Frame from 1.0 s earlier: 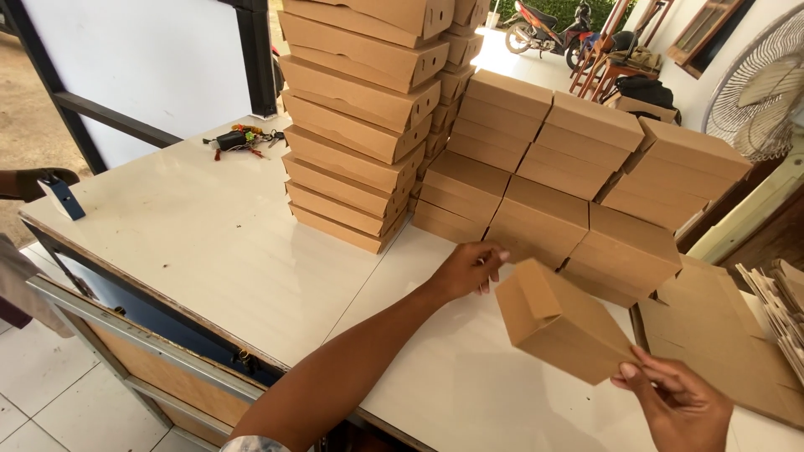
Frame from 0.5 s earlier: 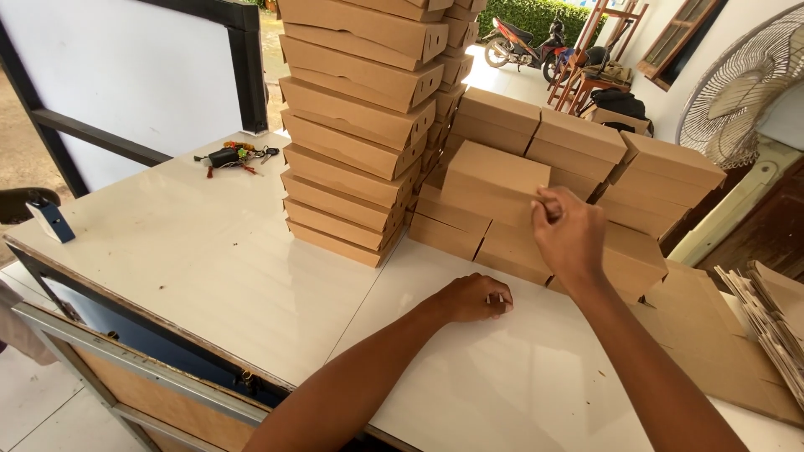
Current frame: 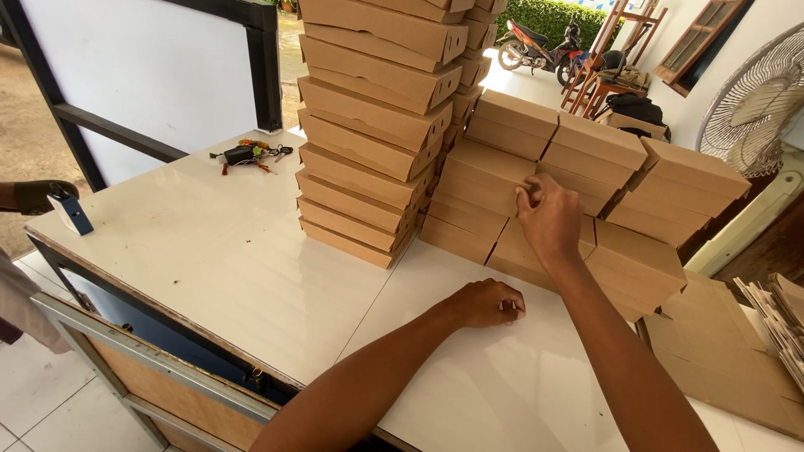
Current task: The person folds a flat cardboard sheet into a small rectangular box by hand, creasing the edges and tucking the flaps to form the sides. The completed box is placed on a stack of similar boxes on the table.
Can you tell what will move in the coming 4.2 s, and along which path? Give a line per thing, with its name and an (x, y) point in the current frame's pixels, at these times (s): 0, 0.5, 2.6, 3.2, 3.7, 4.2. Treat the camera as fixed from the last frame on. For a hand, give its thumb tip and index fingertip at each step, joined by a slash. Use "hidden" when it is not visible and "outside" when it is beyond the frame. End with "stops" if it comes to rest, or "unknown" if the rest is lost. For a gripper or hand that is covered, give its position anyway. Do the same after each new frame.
flat brown cardboard box blank: hidden hidden hidden (545, 398) (577, 405) (578, 407)
left hand: (518, 318)/(521, 320) (521, 314)/(521, 321) (505, 307)/(511, 310) (509, 271)/(507, 277) (546, 359)/(512, 353) outside/(596, 420)
right hand: (522, 193)/(526, 182) (596, 249)/(612, 236) unknown

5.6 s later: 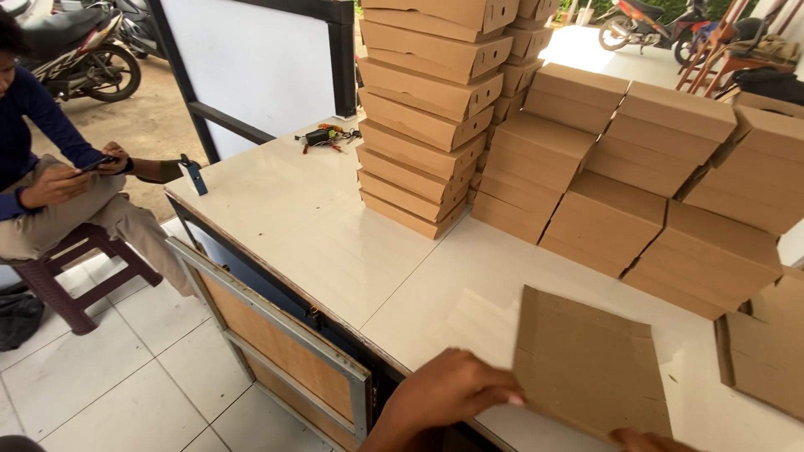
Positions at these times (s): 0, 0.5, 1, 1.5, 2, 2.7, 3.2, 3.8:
flat brown cardboard box blank: (588, 364) (584, 369) (588, 381) (600, 395) (598, 400) (595, 403) (569, 386) (568, 397)
left hand: (521, 407)/(525, 404) (531, 381)/(535, 333) (539, 400)/(530, 351) (546, 398)/(553, 362) (588, 339)/(596, 337) (577, 343)/(583, 329) (555, 328)/(547, 314) (556, 312)/(547, 314)
right hand: (657, 441)/(648, 393) (653, 416)/(671, 377) (633, 427)/(623, 384) (548, 438)/(554, 372) (547, 444)/(559, 375) outside/(556, 387) outside/(590, 376) outside

